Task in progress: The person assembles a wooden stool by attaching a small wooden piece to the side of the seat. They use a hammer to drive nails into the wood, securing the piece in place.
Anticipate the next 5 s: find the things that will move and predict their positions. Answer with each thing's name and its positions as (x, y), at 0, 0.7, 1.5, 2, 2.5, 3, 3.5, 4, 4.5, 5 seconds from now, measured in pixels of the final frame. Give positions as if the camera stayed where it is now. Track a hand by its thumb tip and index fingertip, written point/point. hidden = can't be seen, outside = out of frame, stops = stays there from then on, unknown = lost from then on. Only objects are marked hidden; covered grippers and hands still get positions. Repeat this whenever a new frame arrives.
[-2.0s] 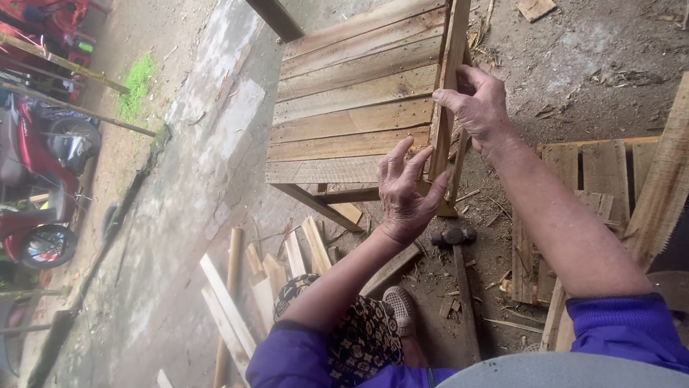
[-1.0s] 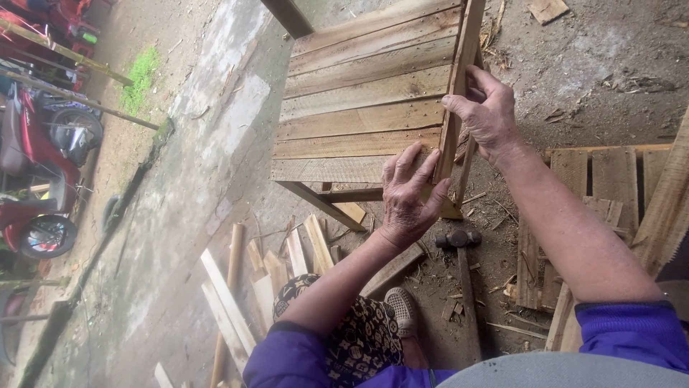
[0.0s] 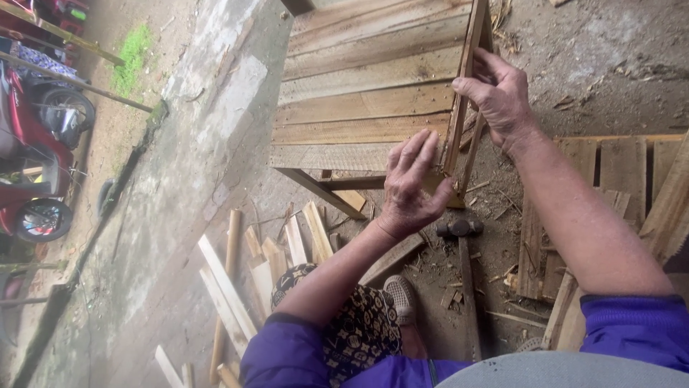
thin wooden slat: (464, 78) (469, 86) (480, 87) (512, 85) (523, 111) (520, 108) (476, 88) (469, 75) stops
left hand: (447, 177)/(434, 132) (441, 177)/(438, 159) (440, 180)/(443, 153) (475, 180)/(472, 146) (428, 132)/(445, 102) (478, 95)/(458, 34) (466, 131)/(453, 81) (462, 191)/(446, 115) (459, 182)/(454, 120) (455, 176)/(454, 120)
right hand: (458, 86)/(465, 48) (465, 90)/(476, 49) (474, 87)/(484, 49) (510, 78)/(541, 41) (532, 87)/(548, 85) (497, 121)/(519, 114) (471, 89)/(473, 91) (454, 79)/(462, 87) (455, 75)/(464, 83) (464, 71)/(466, 83)

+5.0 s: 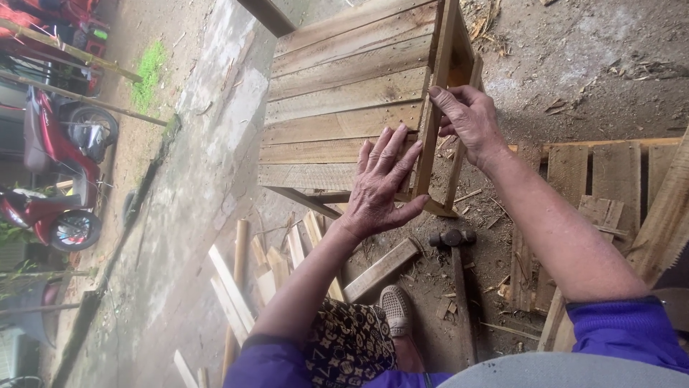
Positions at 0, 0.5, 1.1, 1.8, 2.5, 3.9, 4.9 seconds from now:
thin wooden slat: (436, 88) (438, 92) (441, 93) (441, 92) (432, 101) (432, 112) (449, 95)
left hand: (430, 197)/(423, 143) (436, 203)/(420, 140) (438, 204)/(421, 142) (435, 203)/(427, 150) (433, 207)/(406, 144) (440, 213)/(404, 144) (470, 31)/outside

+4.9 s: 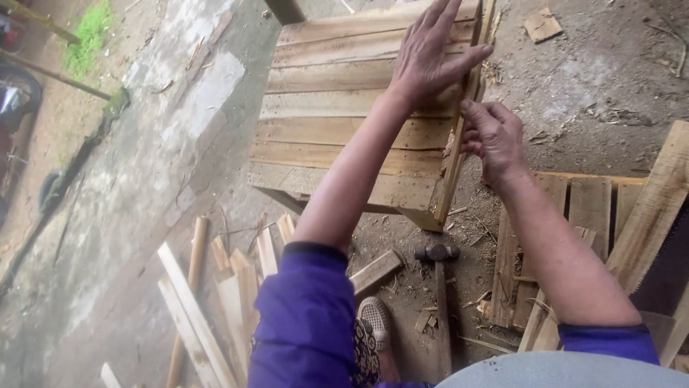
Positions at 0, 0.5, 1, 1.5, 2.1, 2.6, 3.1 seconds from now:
thin wooden slat: (465, 111) (470, 103) (472, 104) (477, 109) stops
left hand: (490, 54)/outside (499, 24)/outside (493, 21)/outside (504, 26)/outside (514, 27)/outside stops

